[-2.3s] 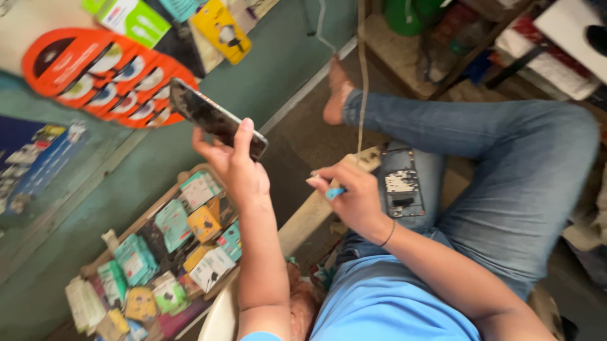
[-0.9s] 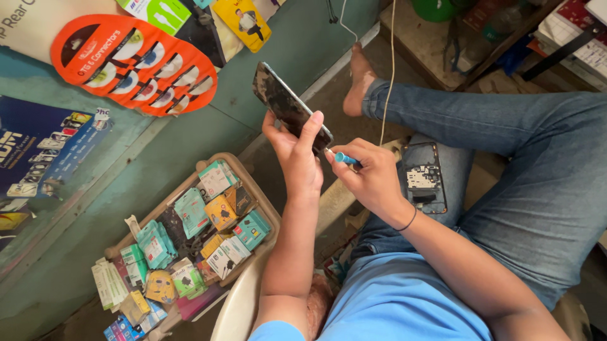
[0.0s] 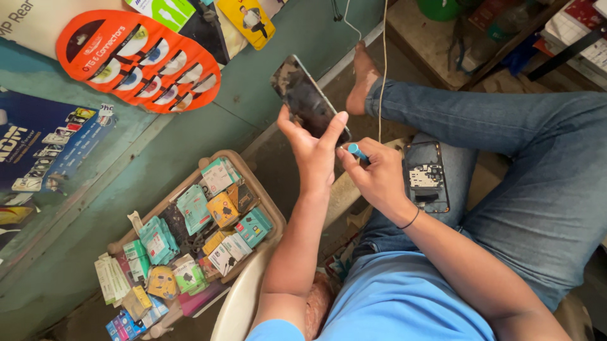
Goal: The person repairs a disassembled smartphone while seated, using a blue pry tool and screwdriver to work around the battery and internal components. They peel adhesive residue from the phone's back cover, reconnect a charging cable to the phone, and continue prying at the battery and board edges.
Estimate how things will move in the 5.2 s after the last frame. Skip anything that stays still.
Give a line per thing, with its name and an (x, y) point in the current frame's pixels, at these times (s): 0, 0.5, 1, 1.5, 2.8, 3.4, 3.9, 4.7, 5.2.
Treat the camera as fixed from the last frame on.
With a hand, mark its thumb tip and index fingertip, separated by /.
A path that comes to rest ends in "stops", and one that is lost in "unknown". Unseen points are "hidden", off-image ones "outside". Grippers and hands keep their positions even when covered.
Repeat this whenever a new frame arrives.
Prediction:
opened smartphone: (309, 100) (316, 97) (325, 93) (333, 82) (314, 105) (314, 119) (320, 123) stops
blue screwdriver: (358, 153) (367, 151) (373, 152) (374, 144) (424, 116) (381, 132) (375, 149) (364, 144) (363, 143)
white charging cable: (382, 90) (389, 89) (390, 88) (394, 82) (372, 103) stops
left hand: (342, 117)/(295, 98) (353, 116)/(300, 95) (362, 115)/(303, 93) (368, 108)/(307, 78) (304, 137)/(335, 80) (288, 154)/(346, 97) (292, 158)/(353, 102) (294, 163)/(356, 107) (295, 162)/(357, 107)
right hand: (343, 154)/(343, 152) (348, 153)/(349, 152) (352, 149)/(350, 152) (351, 139)/(347, 143) (431, 104)/(403, 101) (360, 128)/(360, 112) (372, 147)/(359, 126) (355, 144)/(348, 127) (354, 144)/(348, 128)

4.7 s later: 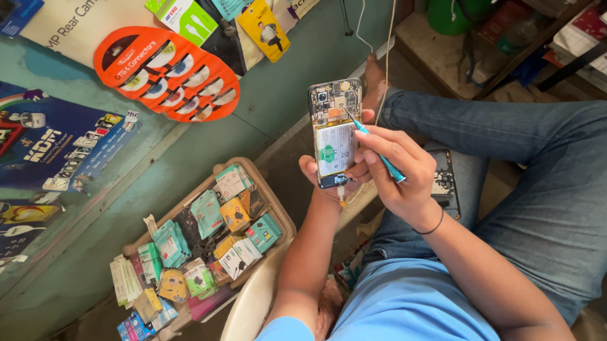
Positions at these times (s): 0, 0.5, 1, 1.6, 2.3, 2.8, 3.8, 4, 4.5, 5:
opened smartphone: (337, 133) (337, 133) (337, 133) (337, 134) (338, 134) (339, 133) (349, 144) (348, 143) (350, 143) (355, 147)
blue screwdriver: (376, 149) (375, 148) (375, 148) (377, 149) (377, 148) (377, 147) (380, 128) (380, 126) (388, 136) (426, 126)
left hand: (308, 167)/(369, 114) (309, 166)/(369, 114) (308, 167)/(369, 116) (309, 167)/(370, 115) (310, 169)/(371, 116) (310, 167)/(372, 114) (321, 179)/(359, 127) (321, 178)/(359, 132) (321, 176)/(359, 129) (323, 184)/(380, 146)
right hand: (367, 149)/(360, 132) (366, 149)/(360, 133) (366, 148)/(360, 132) (369, 149)/(363, 133) (367, 150)/(363, 133) (371, 149)/(365, 132) (351, 172)/(360, 132) (358, 168)/(363, 132) (366, 159)/(367, 138) (386, 132)/(392, 117)

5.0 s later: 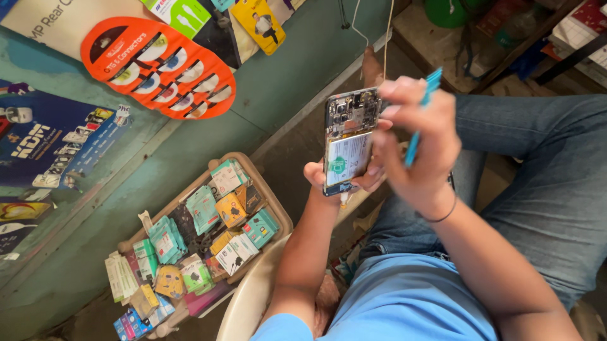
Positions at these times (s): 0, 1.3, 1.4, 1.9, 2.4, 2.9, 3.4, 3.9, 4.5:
opened smartphone: (350, 141) (351, 132) (353, 129) (370, 118) (369, 134) (369, 134) (367, 135) (365, 136) (361, 137)
blue screwdriver: (422, 118) (379, 71) (378, 69) (376, 58) hidden hidden hidden hidden (378, 83)
left hand: (318, 179)/(376, 140) (318, 161)/(379, 125) (320, 155)/(382, 125) (335, 122)/(389, 103) (356, 115)/(367, 108) (356, 113)/(365, 109) (358, 112)/(368, 112) (356, 112)/(365, 113) (352, 114)/(362, 114)
right hand: (381, 125)/(388, 109) (355, 83)/(360, 84) (357, 79)/(361, 82) (370, 66)/(372, 70) (356, 87)/(361, 91) (360, 88)/(357, 90) (357, 92)/(359, 92) (352, 93)/(355, 93) (354, 85)/(357, 87)

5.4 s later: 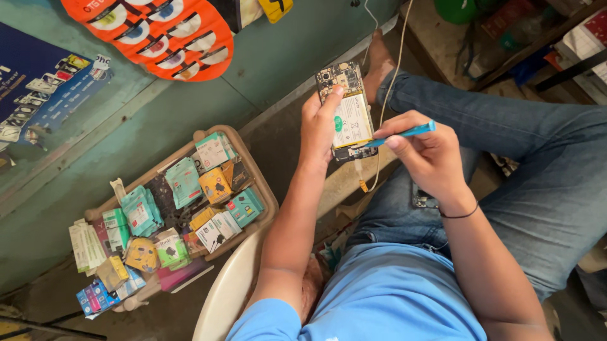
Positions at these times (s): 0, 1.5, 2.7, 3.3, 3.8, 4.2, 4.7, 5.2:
blue screwdriver: (398, 135) (385, 128) (368, 148) (362, 144) (379, 137) (376, 140) (391, 131) (384, 133)
right hand: (390, 138)/(382, 135) (361, 143)/(381, 125) (359, 159)/(361, 145) (349, 160)/(357, 144) (361, 151)/(374, 139) (360, 152)/(369, 141) (367, 145)/(379, 132) (366, 146)/(378, 136)

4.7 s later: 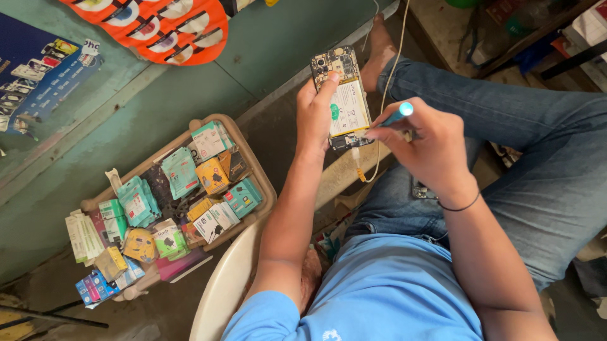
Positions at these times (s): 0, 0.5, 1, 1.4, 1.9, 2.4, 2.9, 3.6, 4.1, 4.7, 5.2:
blue screwdriver: (393, 117) (385, 120) (389, 117) (388, 117) (387, 117) (388, 118) (388, 117) (410, 212) stops
left hand: (333, 75)/(344, 74) (333, 75)/(345, 73) (334, 74)/(345, 72) (334, 75)/(345, 73) (334, 74)/(346, 72) (336, 75)/(347, 73) (335, 74)/(347, 72) (326, 82)/(337, 76) (326, 87)/(338, 85) stops
right hand: (367, 132)/(380, 119) (367, 133)/(379, 123) (368, 130)/(381, 121) (369, 130)/(382, 120) (367, 132)/(389, 124) (366, 134)/(388, 124) (368, 131)/(382, 119) (391, 203)/(411, 199) (387, 207)/(408, 205) stops

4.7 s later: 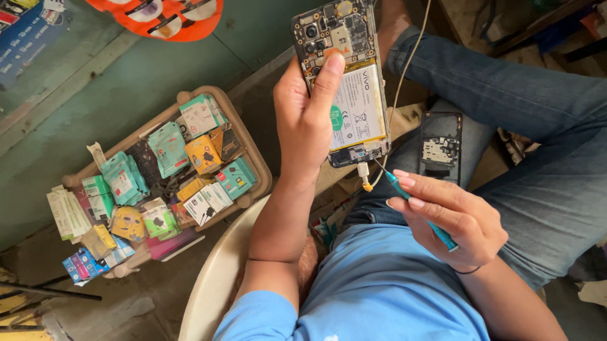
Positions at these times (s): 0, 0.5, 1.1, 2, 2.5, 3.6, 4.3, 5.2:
opened smartphone: (343, 83) (345, 83) (345, 83) (347, 83) (352, 86) stops
blue screwdriver: (417, 207) (418, 207) (415, 207) (419, 207) (447, 185) (449, 197) (441, 207) (432, 210)
left hand: (333, 61)/(345, 59) (335, 61)/(347, 59) (335, 62)/(347, 58) (336, 62)/(348, 60) (345, 68)/(357, 66) stops
right hand: (393, 199)/(417, 195) (393, 197)/(416, 195) (391, 198)/(415, 196) (394, 196)/(421, 194) (417, 178)/(446, 172) (414, 189)/(448, 178) (406, 197)/(439, 193) (397, 199)/(430, 196)

